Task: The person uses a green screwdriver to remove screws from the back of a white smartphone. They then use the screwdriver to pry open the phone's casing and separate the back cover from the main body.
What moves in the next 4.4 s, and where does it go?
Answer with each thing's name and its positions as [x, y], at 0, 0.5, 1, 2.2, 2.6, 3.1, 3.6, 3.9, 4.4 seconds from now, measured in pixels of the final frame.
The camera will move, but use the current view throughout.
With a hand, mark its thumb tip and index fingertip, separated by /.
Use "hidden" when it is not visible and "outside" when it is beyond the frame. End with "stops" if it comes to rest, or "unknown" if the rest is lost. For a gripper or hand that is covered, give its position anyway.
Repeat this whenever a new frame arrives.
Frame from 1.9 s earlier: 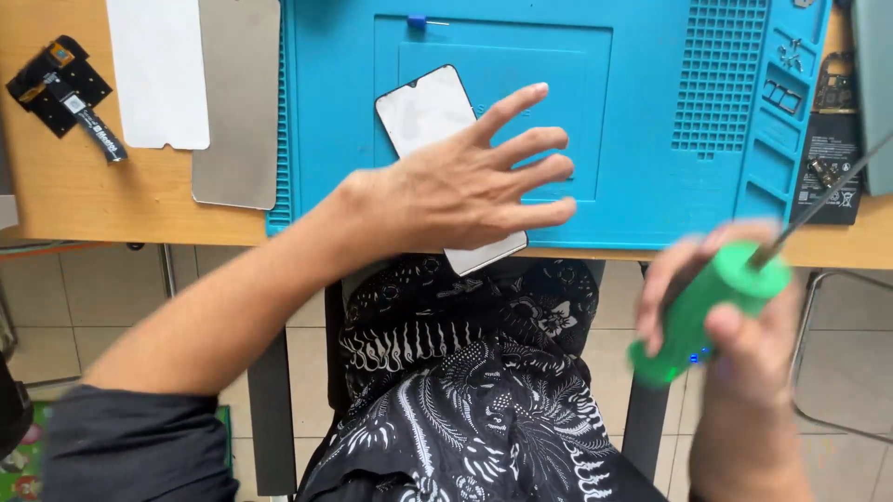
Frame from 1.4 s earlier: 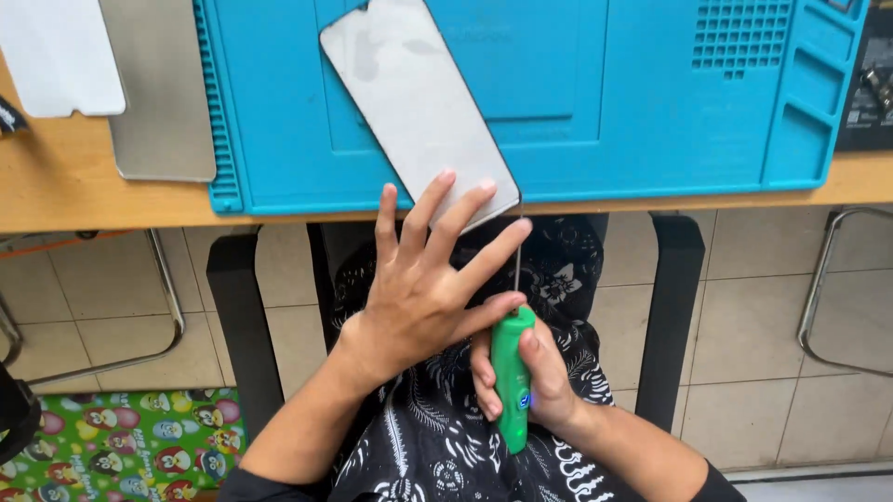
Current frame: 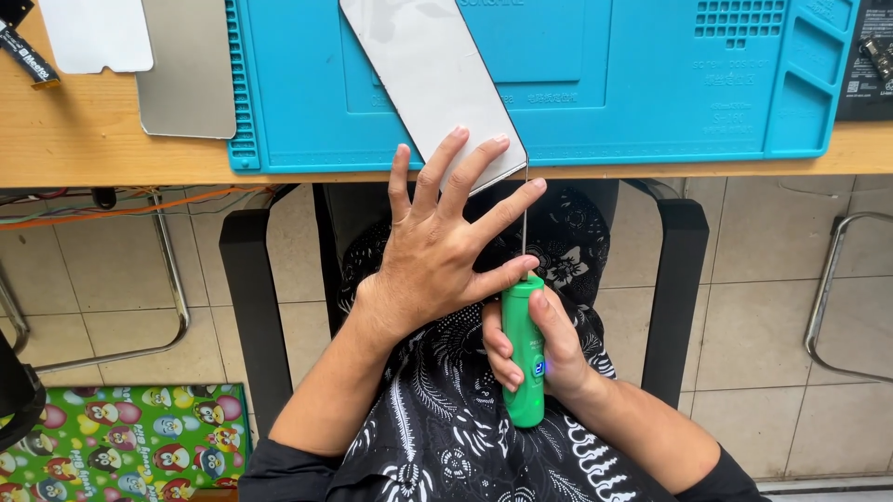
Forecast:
white smartphone screen panel: [433, 79] [433, 79] [433, 79] [422, 262] [304, 352] [293, 373] [309, 364] [326, 347] [328, 356]
green electric screwdriver: [523, 346] [546, 321] [640, 234] [599, 298] [620, 326] [609, 335] [636, 335] [648, 335] [638, 339]
left hand: [543, 258]/[542, 183] [512, 211]/[524, 168] [481, 162]/[496, 122] [458, 328]/[440, 249] [420, 357]/[436, 278] [420, 371]/[441, 300] [442, 373]/[480, 309] [458, 369]/[490, 304] [461, 372]/[500, 314]
right hand: [535, 291]/[484, 313] [555, 282]/[520, 274] [600, 248]/[626, 206] [546, 289]/[602, 260] [576, 356]/[600, 288] [568, 364]/[585, 299] [591, 359]/[614, 299] [603, 358]/[628, 297] [590, 361]/[619, 303]

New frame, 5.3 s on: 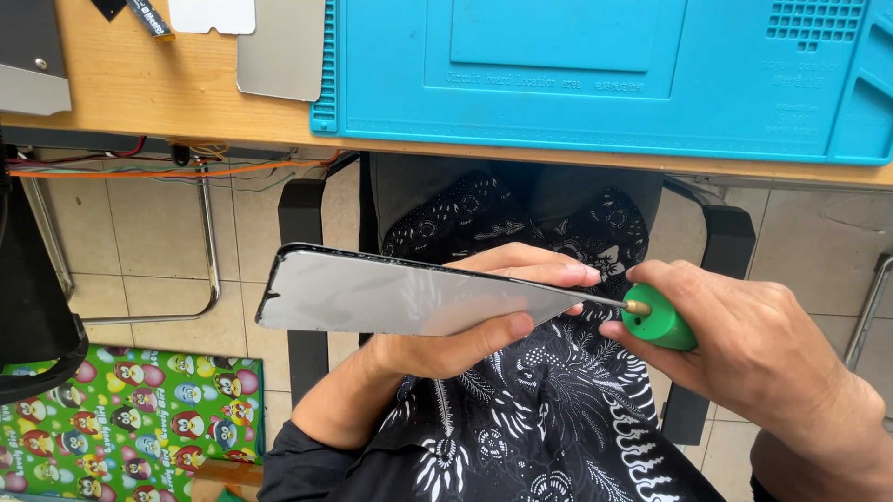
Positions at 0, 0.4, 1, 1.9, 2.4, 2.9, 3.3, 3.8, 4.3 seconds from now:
white smartphone screen panel: [412, 294] [409, 288] [410, 289] [425, 290] [432, 287] [442, 287] [445, 285] [451, 282] [459, 279]
green electric screwdriver: [656, 317] [655, 313] [658, 314] [643, 311] [639, 309] [633, 306] [632, 305] stops
left hand: [529, 316]/[577, 274] [527, 311]/[574, 268] [531, 308]/[575, 265] [537, 312]/[586, 272] [542, 310]/[588, 269] [548, 305]/[591, 264] [550, 300]/[592, 260] [551, 300]/[595, 262] [557, 301]/[601, 265]
right hand: [611, 338]/[641, 278] [611, 334]/[642, 276] [614, 333]/[646, 277] [599, 327]/[629, 272] [593, 324]/[623, 270] [589, 316]/[620, 265] unknown

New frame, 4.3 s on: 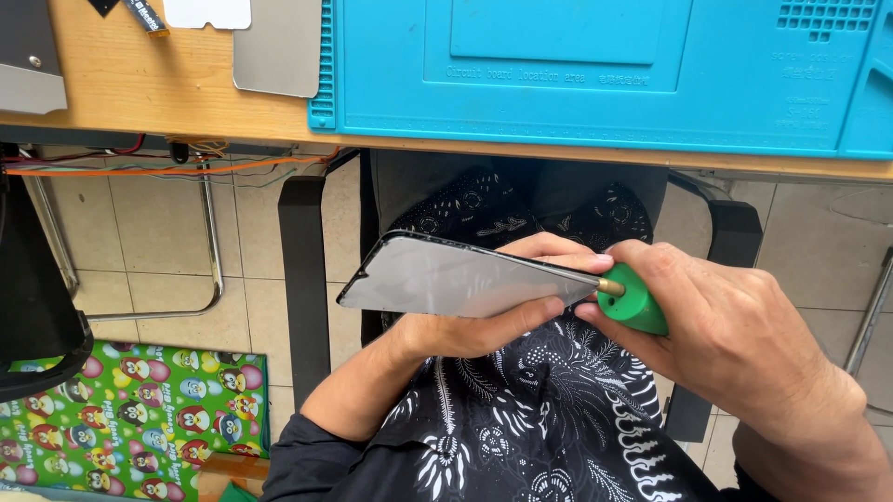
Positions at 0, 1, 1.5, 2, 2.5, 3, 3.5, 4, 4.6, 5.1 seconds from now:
white smartphone screen panel: [458, 278] [471, 276] [499, 265] [530, 255] [532, 288] [526, 260] [514, 248] [522, 243] [479, 250] [488, 271]
green electric screwdriver: [631, 298] [624, 294] [681, 262] [614, 237] [585, 264] [575, 276] [564, 272] [572, 269] [534, 282] [551, 311]
left hand: [558, 300]/[602, 263] [569, 303]/[594, 241] [564, 327]/[606, 277] [521, 339]/[530, 286] [556, 245]/[547, 228] [493, 254]/[479, 251] [442, 220]/[433, 225] [379, 211]/[385, 208] [389, 266]/[388, 269] [369, 303]/[342, 331]
right hand: [588, 311]/[622, 259] [580, 307]/[617, 247] [615, 300]/[647, 225] [559, 260]/[574, 219] [539, 276]/[560, 233] [546, 282]/[556, 247] [540, 281]/[545, 240] [552, 284]/[555, 236] [528, 292]/[519, 252] [542, 328]/[531, 284]

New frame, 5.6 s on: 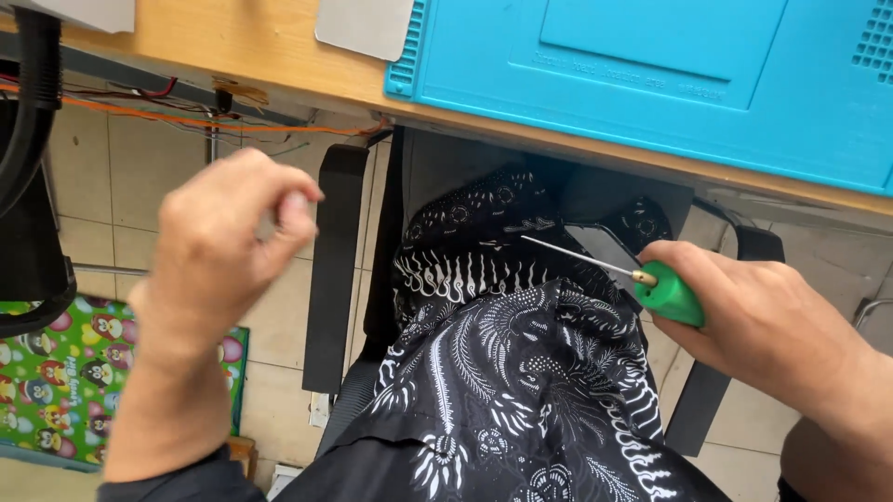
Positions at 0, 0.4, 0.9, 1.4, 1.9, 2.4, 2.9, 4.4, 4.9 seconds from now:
white smartphone screen panel: [614, 259] [601, 240] [604, 198] [614, 206] [560, 255] [563, 271] [570, 289] [686, 270] [730, 251]
green electric screwdriver: [668, 294] [646, 292] [683, 273] [671, 275] [616, 288] [625, 306] [638, 327] [776, 277] [829, 254]
left hand: [297, 188]/[312, 198] [495, 235]/[515, 244] [467, 234]/[474, 252] [466, 244]/[476, 236] [314, 188]/[303, 213] [315, 168]/[302, 176] [536, 332]/[515, 318] [222, 182]/[179, 184] [607, 443]/[628, 383]
right hand: [655, 321]/[656, 265] [641, 300]/[643, 261] [624, 241]/[645, 234] [642, 261]/[658, 235] [607, 308]/[602, 264] [611, 322]/[606, 281] [618, 338]/[617, 298] [712, 286]/[751, 243] [765, 254]/[808, 221]

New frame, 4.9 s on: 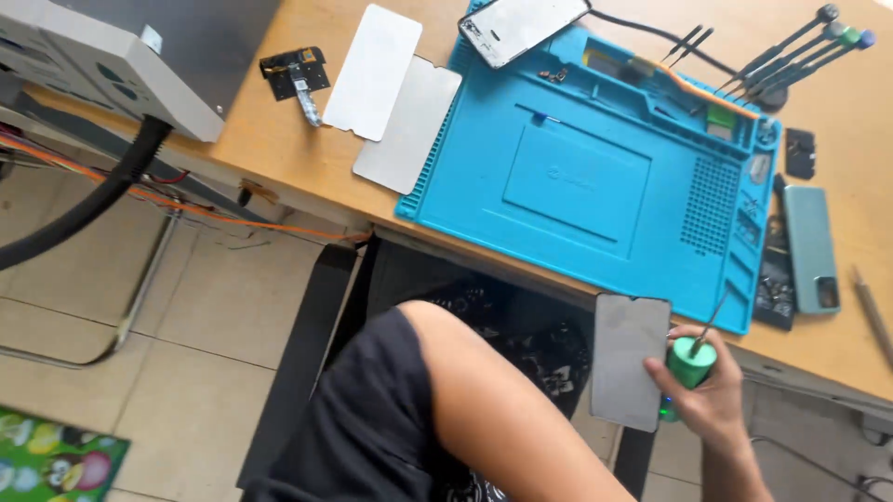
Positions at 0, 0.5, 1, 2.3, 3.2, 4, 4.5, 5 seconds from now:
white smartphone screen panel: [628, 360] [626, 330] [644, 322] [555, 278] [463, 345] [472, 367] [473, 360] [465, 337]
green electric screwdriver: [689, 364] [679, 347] [679, 356] [596, 354] [660, 396] [547, 408] [534, 412] [642, 391]
right hand: [651, 363]/[674, 340] [641, 336]/[673, 320] [670, 333]/[690, 313] [615, 324]/[637, 315] [614, 409]/[660, 363] [521, 431]/[526, 375] [512, 438]/[510, 383] [593, 401]/[628, 354]

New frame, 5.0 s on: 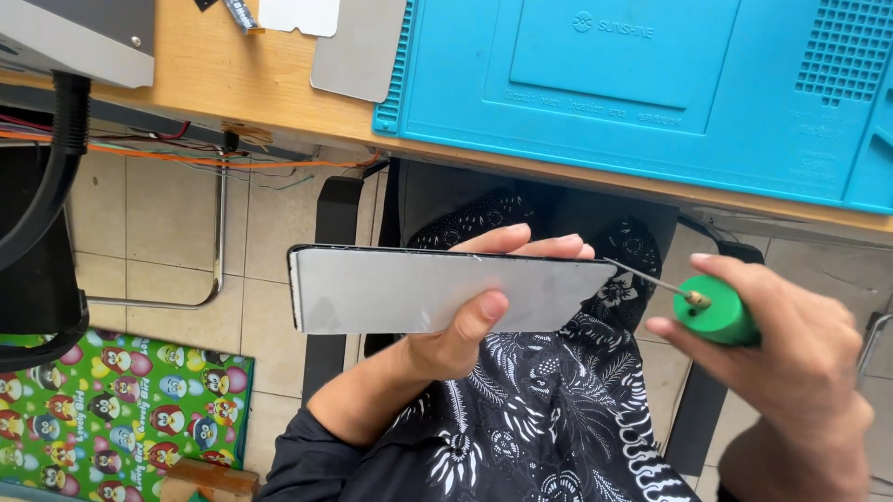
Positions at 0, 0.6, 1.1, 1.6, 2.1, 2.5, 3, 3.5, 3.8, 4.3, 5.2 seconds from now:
white smartphone screen panel: [444, 290] [446, 294] [451, 299] [457, 298] [455, 299] [472, 301] [480, 303] [487, 303] [493, 304] [501, 303] [504, 299]
green electric screwdriver: [716, 311] [738, 316] [736, 319] [727, 318] [720, 317] [711, 317] [702, 314] [692, 314] [690, 314] [682, 311] [666, 307]
left hand: [496, 297]/[522, 241] [505, 299]/[539, 247] [513, 303]/[548, 256] [516, 303]/[553, 253] [514, 304]/[549, 250] [527, 310]/[563, 257] [536, 307]/[572, 255] [541, 306]/[578, 255] [547, 306]/[585, 256] [552, 305]/[589, 255] [561, 301]/[598, 252]
right hand: [647, 326]/[697, 265] [676, 315]/[728, 270] [680, 317]/[726, 273] [666, 319]/[713, 272] [660, 316]/[704, 272] [655, 325]/[696, 274] [646, 324]/[686, 271] [637, 320]/[678, 269] [637, 322]/[676, 269] [629, 322]/[671, 266] [614, 318]/[656, 262]

